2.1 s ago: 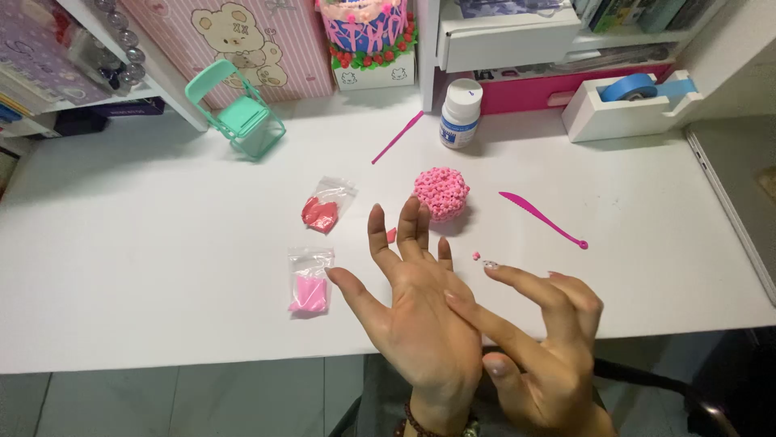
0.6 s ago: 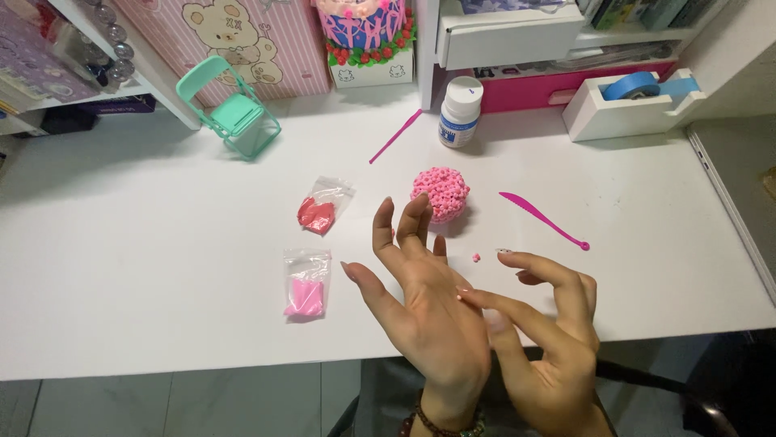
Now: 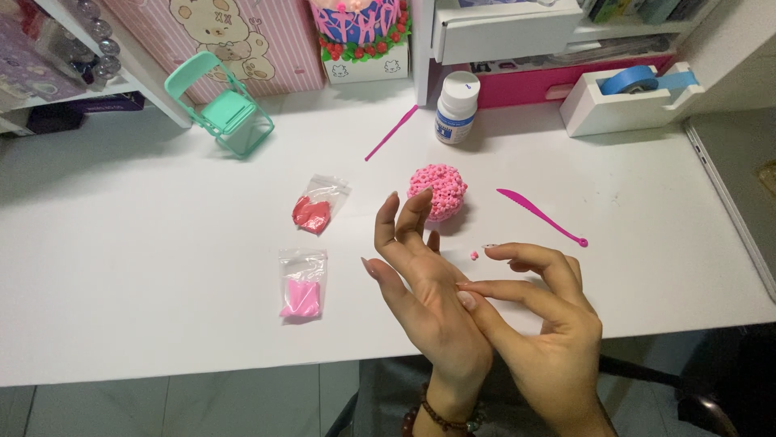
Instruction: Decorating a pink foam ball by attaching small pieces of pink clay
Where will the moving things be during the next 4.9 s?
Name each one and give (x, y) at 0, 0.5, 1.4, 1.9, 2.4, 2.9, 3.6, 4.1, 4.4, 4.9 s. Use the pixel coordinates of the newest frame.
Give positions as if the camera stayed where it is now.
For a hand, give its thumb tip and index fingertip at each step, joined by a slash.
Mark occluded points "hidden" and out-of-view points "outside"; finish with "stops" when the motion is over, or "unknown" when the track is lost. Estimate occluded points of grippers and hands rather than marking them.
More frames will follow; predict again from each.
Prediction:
tiny pink clay pellet: (458, 288) (482, 240) hidden hidden hidden hidden hidden hidden hidden hidden
tiny pink clay scrap: hidden hidden (414, 251) (414, 251) (412, 247) (441, 262) (475, 299) (481, 288) hidden hidden
left hand: (371, 267)/(399, 198) (470, 261)/(429, 231) (482, 288)/(453, 249) (483, 288)/(454, 247) (415, 256)/(408, 244) (435, 265)/(434, 266) (473, 297)/(440, 280) (471, 286)/(437, 270) (420, 259)/(403, 247) (367, 264)/(408, 218)
right hand: (466, 293)/(466, 283) (488, 243)/(491, 234) (508, 250)/(479, 245) (506, 246)/(475, 242) (515, 241)/(489, 228) (498, 268)/(487, 248) (478, 308)/(480, 295) (496, 281)/(497, 279) (526, 269)/(519, 257) (463, 304)/(461, 297)

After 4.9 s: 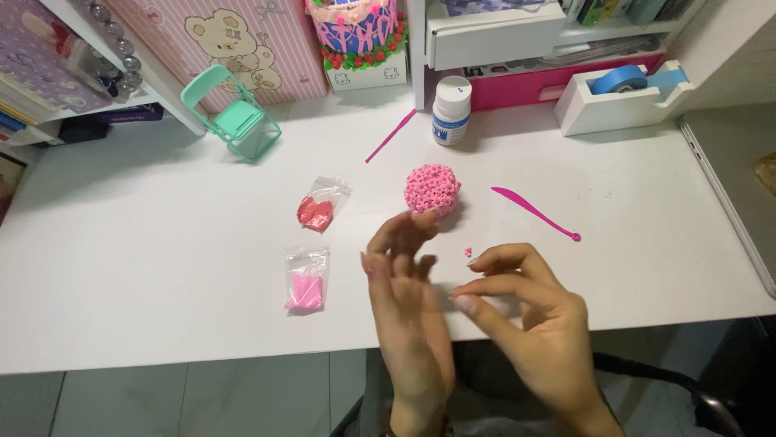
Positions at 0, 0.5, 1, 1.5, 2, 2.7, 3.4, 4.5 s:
left hand: (368, 261)/(407, 218) (340, 264)/(397, 201) (343, 262)/(406, 202) (341, 262)/(408, 195) (350, 257)/(419, 194) (371, 266)/(429, 197) (475, 269)/(421, 236) (480, 282)/(449, 244)
right hand: (462, 300)/(459, 294) (460, 343)/(438, 291) (490, 400)/(451, 324) (488, 415)/(447, 317) (502, 359)/(461, 302) (480, 313)/(476, 301) (485, 252)/(489, 245) (507, 255)/(479, 247)

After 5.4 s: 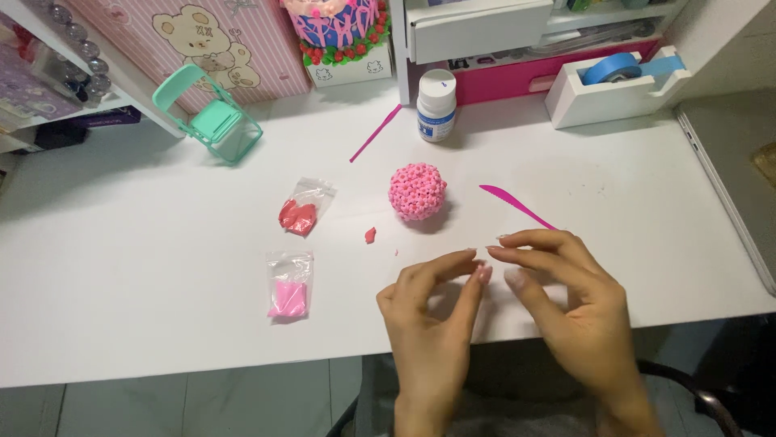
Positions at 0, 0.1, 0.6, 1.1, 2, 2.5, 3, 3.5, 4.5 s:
pink plastic sculpting knife: (523, 209) (523, 209) (523, 209) (523, 209) (523, 209) (523, 209) (523, 209) (523, 209) (519, 187)
small pink clay flower: (491, 284) (495, 288) (502, 330) (508, 324) (517, 319) (519, 318) (521, 314) (470, 256) (463, 254)
left hand: (487, 273)/(477, 254) (497, 294)/(476, 267) (504, 329)/(482, 285) (497, 317)/(482, 283) (505, 305)/(492, 287) (508, 306)/(493, 283) (508, 302)/(495, 284) (419, 285)/(399, 268) (471, 269)/(454, 242)
right hand: (511, 272)/(494, 251) (507, 303)/(497, 265) (505, 339)/(496, 315) (510, 329)/(508, 306) (509, 338)/(519, 296) (510, 323)/(523, 295) (507, 320)/(523, 293) (468, 261)/(469, 242) (544, 206)/(533, 188)

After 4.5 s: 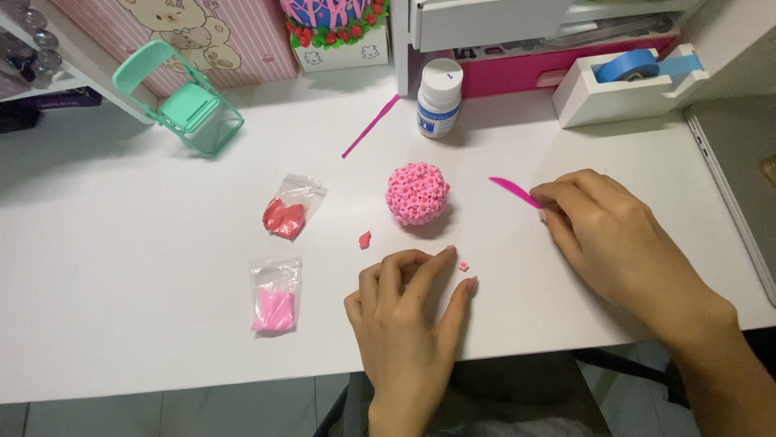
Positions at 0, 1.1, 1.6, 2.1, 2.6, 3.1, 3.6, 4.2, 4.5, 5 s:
pink plastic sculpting knife: (524, 194) (494, 263) (493, 264) (494, 264) (496, 263) (494, 258) (495, 260) (496, 261) (497, 259) (498, 254)
left hand: (471, 282)/(453, 253) (470, 285)/(458, 257) (472, 286)/(461, 261) (471, 282)/(456, 256) (460, 271)/(464, 264) (460, 273)/(462, 265) (463, 274)/(462, 262) (459, 273)/(457, 257) (464, 273)/(465, 264) (466, 273)/(463, 263)
right hand: (547, 213)/(536, 193) (522, 260)/(508, 250) (520, 266)/(507, 252) (516, 265)/(510, 251) (521, 262)/(511, 252) (523, 255)/(511, 245) (526, 263)/(511, 249) (521, 262)/(514, 249) (521, 259)/(514, 249) (527, 255)/(518, 244)

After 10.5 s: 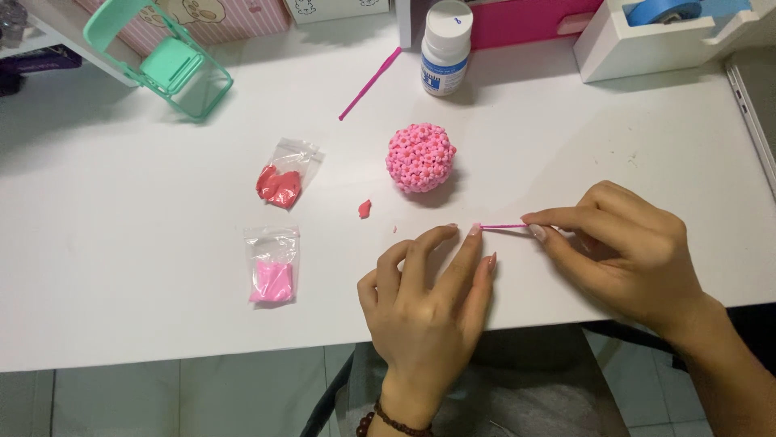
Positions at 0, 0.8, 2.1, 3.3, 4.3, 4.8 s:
left hand: (485, 251)/(477, 234) (480, 247)/(466, 231) (483, 249)/(473, 232) (487, 254)/(458, 219) (481, 259)/(483, 248) (494, 255)/(481, 237)

